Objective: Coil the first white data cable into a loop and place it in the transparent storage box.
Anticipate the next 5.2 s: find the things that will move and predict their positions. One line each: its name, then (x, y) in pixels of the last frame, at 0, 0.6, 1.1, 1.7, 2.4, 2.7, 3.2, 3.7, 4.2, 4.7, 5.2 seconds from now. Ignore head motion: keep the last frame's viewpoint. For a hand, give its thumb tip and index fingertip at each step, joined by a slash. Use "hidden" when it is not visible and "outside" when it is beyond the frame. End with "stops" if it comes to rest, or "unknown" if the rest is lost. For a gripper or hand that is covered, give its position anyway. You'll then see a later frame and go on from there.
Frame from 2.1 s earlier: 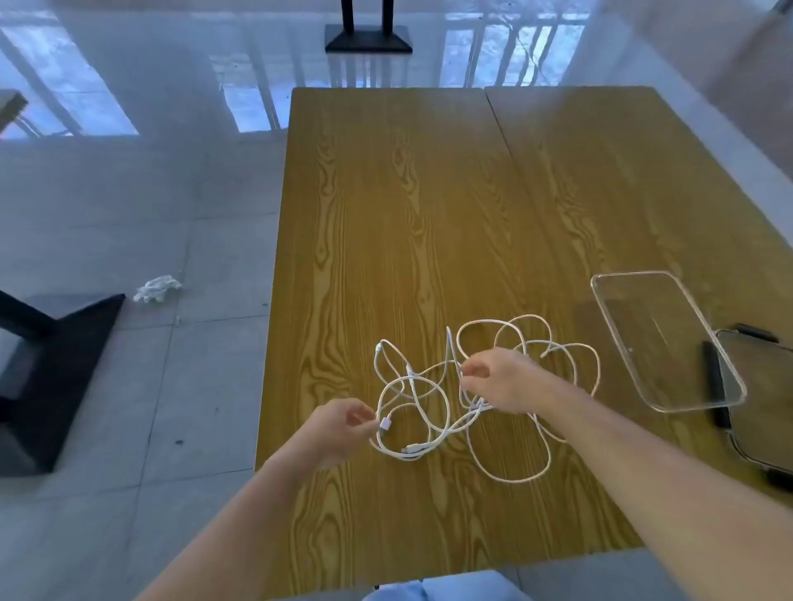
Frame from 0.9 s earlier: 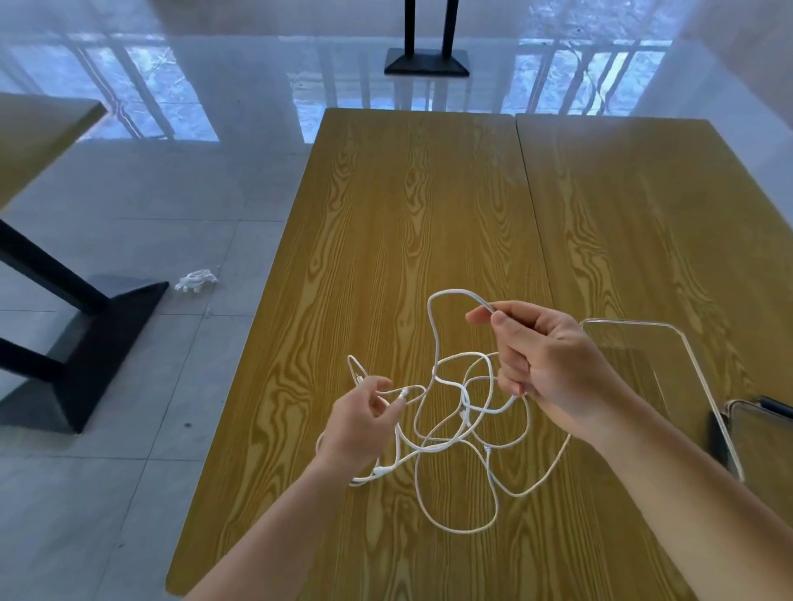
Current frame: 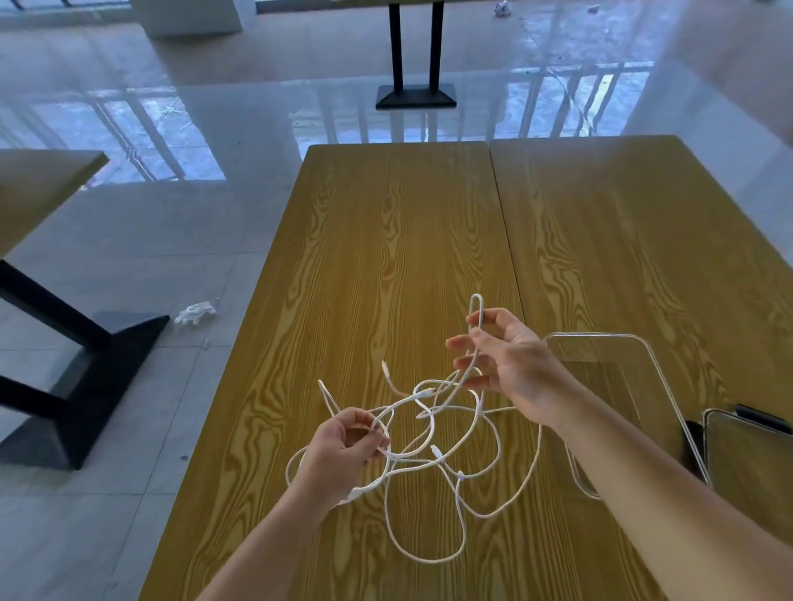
thick white data cable: (434, 427) (427, 410) (444, 409) (450, 422) (482, 397) (483, 364) (420, 377) (416, 379) (420, 380) (415, 373) (402, 364)
left hand: (377, 433)/(379, 433) (398, 373)/(399, 370) (394, 312)/(396, 321) (381, 310)/(382, 316) (409, 315)/(437, 322) (404, 271)/(431, 276) (401, 267)/(438, 270) (345, 239)/(390, 243) (366, 276)/(406, 283) (383, 281)/(426, 282) (393, 296)/(429, 296)
right hand: (471, 332)/(463, 327) (457, 346)/(448, 333) (491, 369)/(491, 383) (468, 381)/(450, 357) (477, 293)/(463, 310) (476, 307)/(448, 292) (425, 370)/(401, 363) (453, 388)/(455, 411) (435, 334)/(399, 329) (415, 327)/(392, 323) (401, 352)/(393, 356)

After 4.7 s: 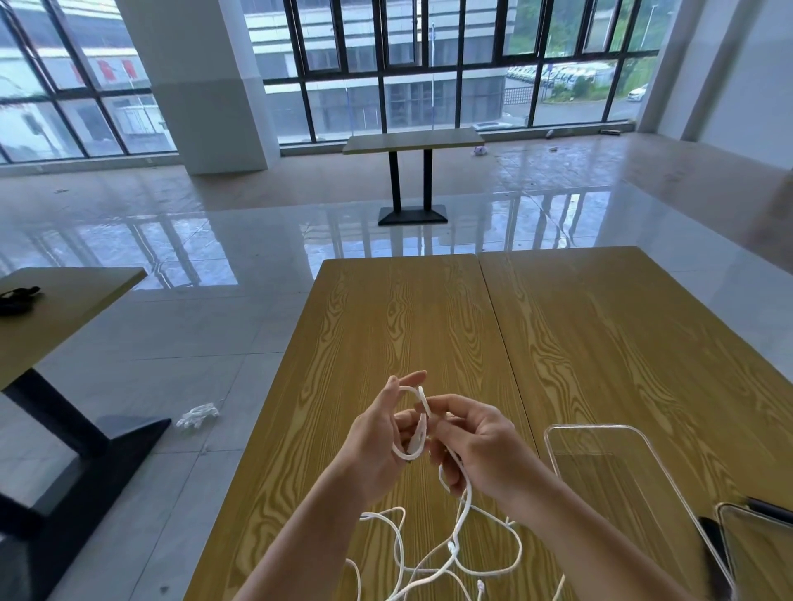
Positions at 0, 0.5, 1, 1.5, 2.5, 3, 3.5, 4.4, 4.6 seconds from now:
thick white data cable: (428, 459) (416, 450) (416, 456) (406, 459) (415, 431) (420, 431) (425, 451) (385, 429) (393, 423)
left hand: (398, 377)/(433, 378) (406, 389)/(436, 389) (391, 377)/(424, 388) (328, 336)/(361, 347) (384, 365)/(415, 372) (398, 359)/(431, 382) (429, 369)/(444, 389) (353, 340)/(380, 350) (378, 356)/(401, 369)
right hand: (426, 416)/(407, 412) (415, 438)/(408, 442) (420, 444)/(398, 445) (460, 491)/(465, 516) (441, 399)/(416, 409) (433, 401)/(409, 398) (415, 419)/(411, 438) (447, 432)/(448, 453) (443, 402)/(438, 419)

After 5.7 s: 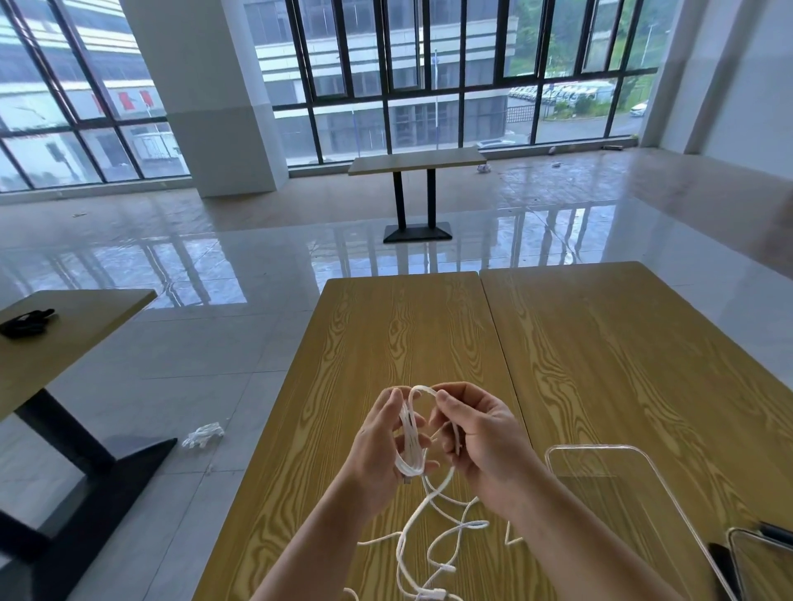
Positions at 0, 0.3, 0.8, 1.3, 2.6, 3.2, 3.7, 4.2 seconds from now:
thick white data cable: (414, 449) (417, 458) (372, 425) (392, 426) (425, 440) (412, 438) (408, 426) (430, 435)
left hand: (400, 390)/(425, 406) (409, 379)/(430, 400) (346, 366)/(362, 373) (388, 376)/(410, 384) (423, 386)/(444, 408) (399, 381)/(410, 388) (398, 379)/(408, 383) (420, 389)/(431, 399)
right hand: (436, 398)/(426, 399) (407, 420)/(398, 418) (424, 486)/(405, 484) (440, 424)/(440, 447) (437, 423)/(417, 408) (438, 449)/(425, 443) (472, 465)/(461, 471) (452, 454)/(454, 447)

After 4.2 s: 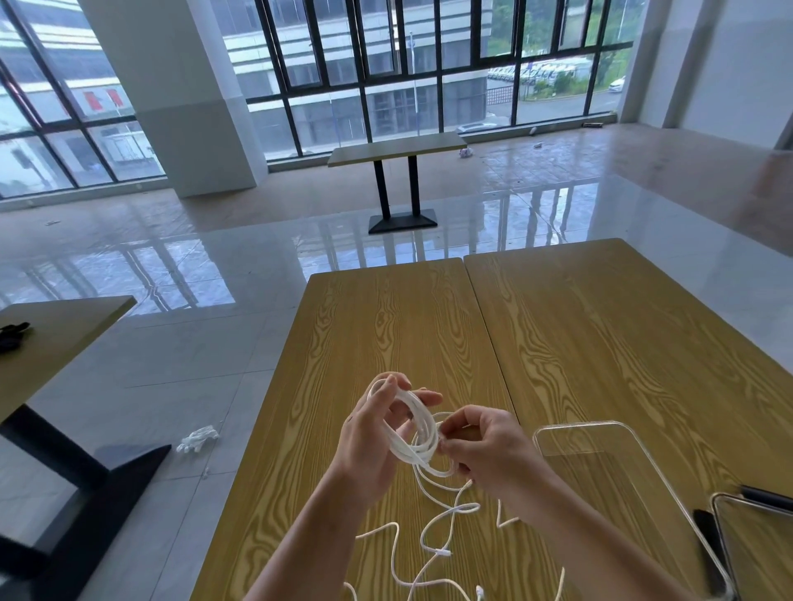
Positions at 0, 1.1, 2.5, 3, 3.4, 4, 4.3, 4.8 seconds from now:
thick white data cable: (411, 427) (408, 450) (426, 455) (427, 457) (419, 454) (417, 465) (422, 465) (415, 439)
left hand: (399, 382)/(410, 392) (408, 403)/(422, 416) (416, 402)/(444, 426) (420, 406)/(443, 430) (406, 403)/(434, 424) (410, 415)/(434, 433) (419, 413)/(444, 427) (382, 401)/(421, 421)
right hand: (435, 444)/(437, 437) (440, 450)/(421, 419) (427, 448)/(439, 444) (427, 437)/(438, 445) (423, 427)/(430, 435) (422, 441)/(436, 443) (418, 457)/(438, 433) (429, 444)/(442, 419)

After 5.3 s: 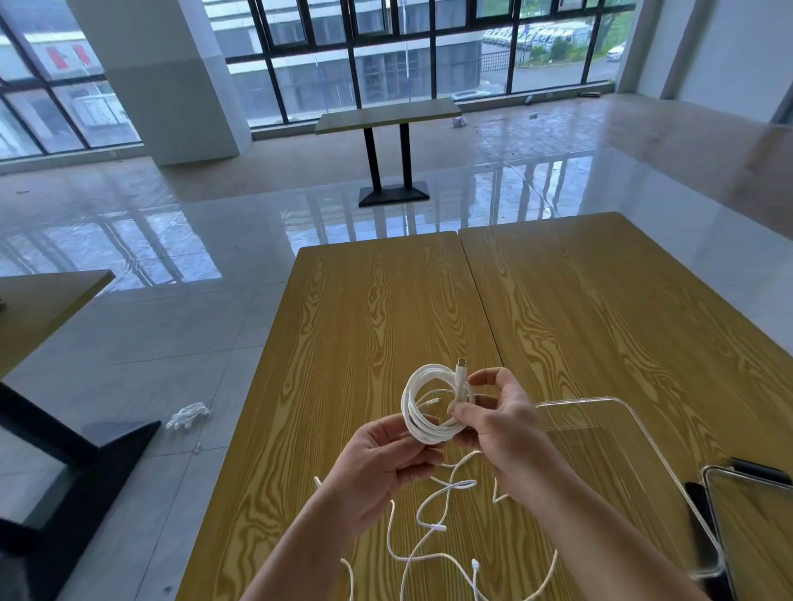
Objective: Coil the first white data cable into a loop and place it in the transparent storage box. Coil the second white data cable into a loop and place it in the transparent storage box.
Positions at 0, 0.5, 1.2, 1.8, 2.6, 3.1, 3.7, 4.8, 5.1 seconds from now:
thick white data cable: (435, 403) (439, 404) (447, 414) (507, 439) (608, 457) stops
left hand: (432, 438)/(447, 429) (423, 438)/(451, 436) (438, 394)/(443, 417) (495, 424)/(497, 425) (591, 427)/(592, 437) (592, 438)/(592, 434) (592, 437)/(588, 434) (580, 419)/(585, 422) (516, 410)/(526, 411)
right hand: (448, 403)/(461, 380) (455, 384)/(463, 383) (469, 393)/(477, 400) (537, 437)/(527, 427) (630, 469)/(631, 469) (614, 470)/(620, 476) (618, 466)/(624, 468) (647, 474)/(630, 482) (640, 465)/(617, 459)

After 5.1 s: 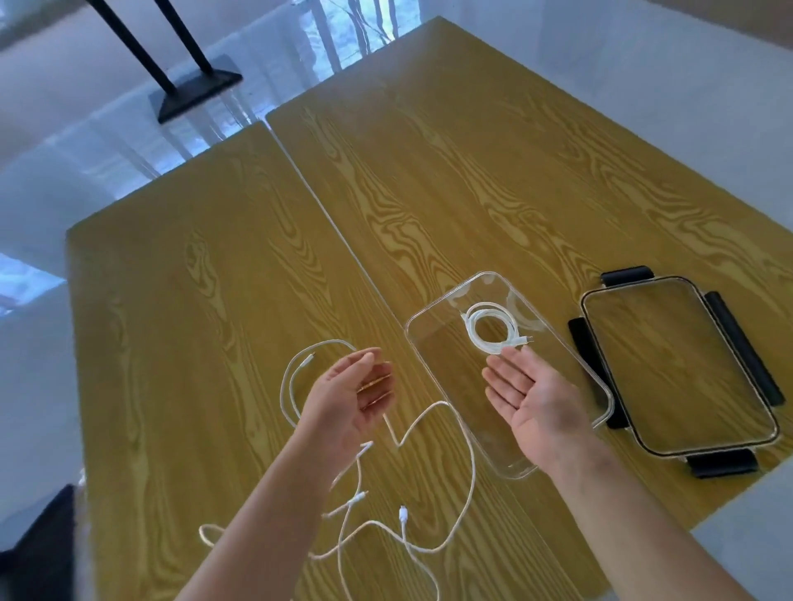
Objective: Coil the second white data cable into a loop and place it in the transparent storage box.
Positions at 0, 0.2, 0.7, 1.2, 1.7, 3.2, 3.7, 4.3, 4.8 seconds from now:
thin white data cable: (316, 384) (316, 384) (316, 384) (316, 384) (316, 384) (272, 435) (220, 485) (250, 477) (237, 406)
left hand: (373, 359)/(384, 355) (310, 409)/(321, 402) (163, 577)/(173, 567) outside outside (81, 501)/(93, 478) outside/(18, 520) outside outside
right hand: (518, 353)/(496, 351) (488, 368)/(467, 367) (370, 437)/(351, 446) (285, 538)/(280, 543) (338, 496)/(346, 495) (145, 522)/(75, 535) outside (243, 503)/(259, 506) outside/(17, 570)

